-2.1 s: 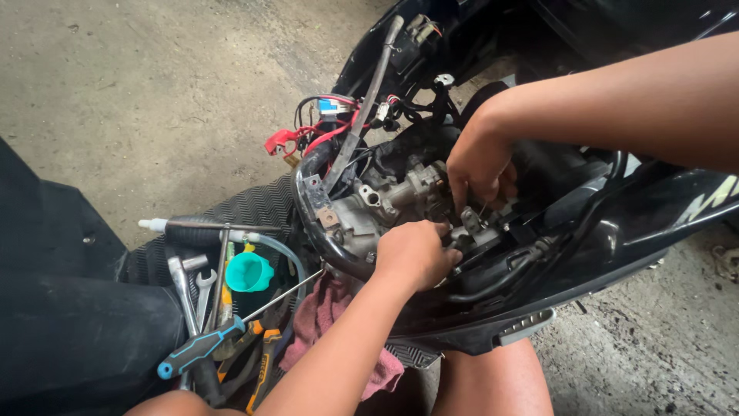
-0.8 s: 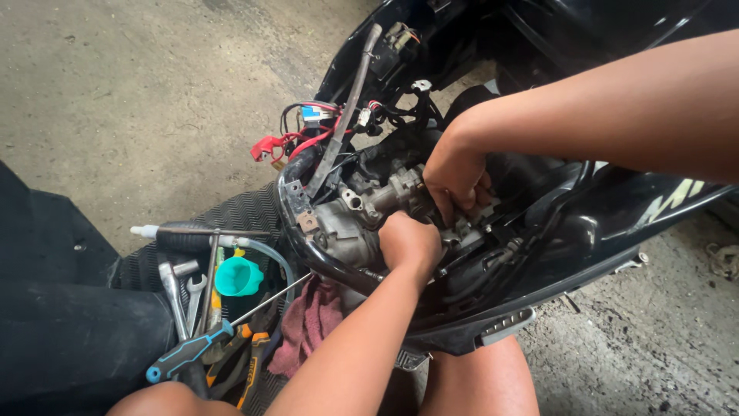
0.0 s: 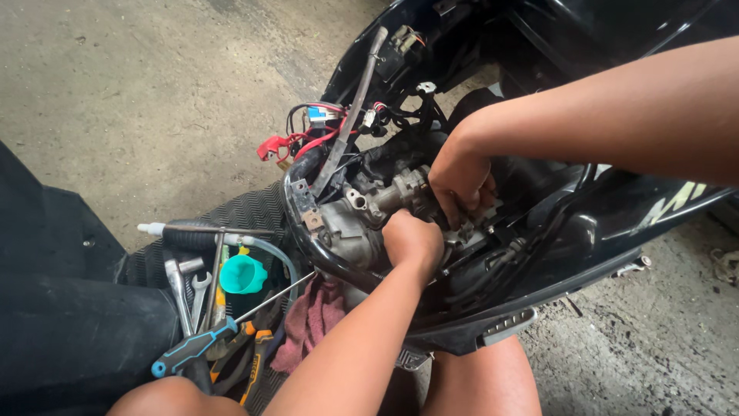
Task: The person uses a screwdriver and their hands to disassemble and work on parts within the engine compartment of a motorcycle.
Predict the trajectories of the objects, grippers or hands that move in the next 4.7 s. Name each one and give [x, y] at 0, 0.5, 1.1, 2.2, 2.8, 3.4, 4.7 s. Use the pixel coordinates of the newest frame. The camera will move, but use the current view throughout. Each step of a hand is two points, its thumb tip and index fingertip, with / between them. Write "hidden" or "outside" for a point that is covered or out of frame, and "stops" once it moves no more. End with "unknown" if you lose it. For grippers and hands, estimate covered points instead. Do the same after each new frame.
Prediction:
small dark engine part: hidden hidden hidden [432, 246] [436, 239] [442, 234] [435, 228]
left hand: [424, 224]/[418, 221] [422, 224]/[415, 222] [419, 227]/[414, 222] [456, 263]/[428, 234] [435, 242]/[423, 230] [426, 230]/[414, 231] [424, 224]/[417, 228]
right hand: [477, 204]/[457, 232] [472, 204]/[453, 226] [467, 206]/[451, 231] [460, 204]/[452, 219] [443, 145]/[435, 140] [588, 254]/[581, 243] [461, 221]/[448, 222]

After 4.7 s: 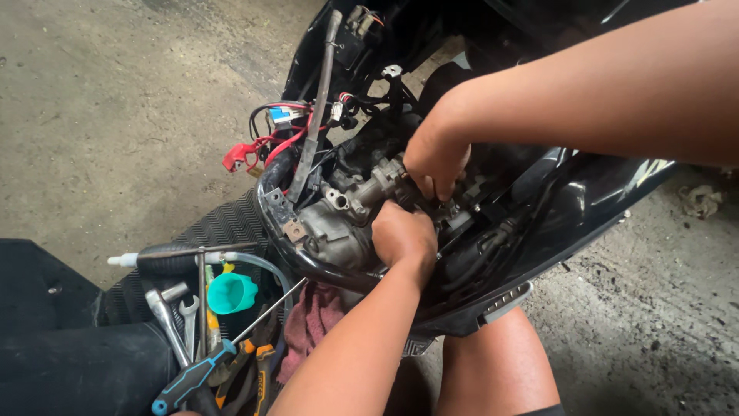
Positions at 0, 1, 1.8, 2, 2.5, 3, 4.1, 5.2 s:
small dark engine part: [425, 210] [423, 210] [418, 204] [417, 206] [416, 206] [421, 200] [420, 229] [433, 224]
left hand: [413, 208]/[406, 213] [413, 206]/[423, 199] [423, 222]/[424, 210] [421, 223]/[418, 209] [419, 220]/[420, 211] [422, 227]/[437, 208] [423, 238]/[420, 229] [442, 245]/[434, 226]
right hand: [450, 201]/[437, 203] [449, 207]/[460, 210] [447, 203]/[453, 206] [448, 203]/[452, 205] [447, 203]/[455, 204] [453, 206]/[458, 205] [407, 181]/[413, 194] [431, 192]/[428, 190]

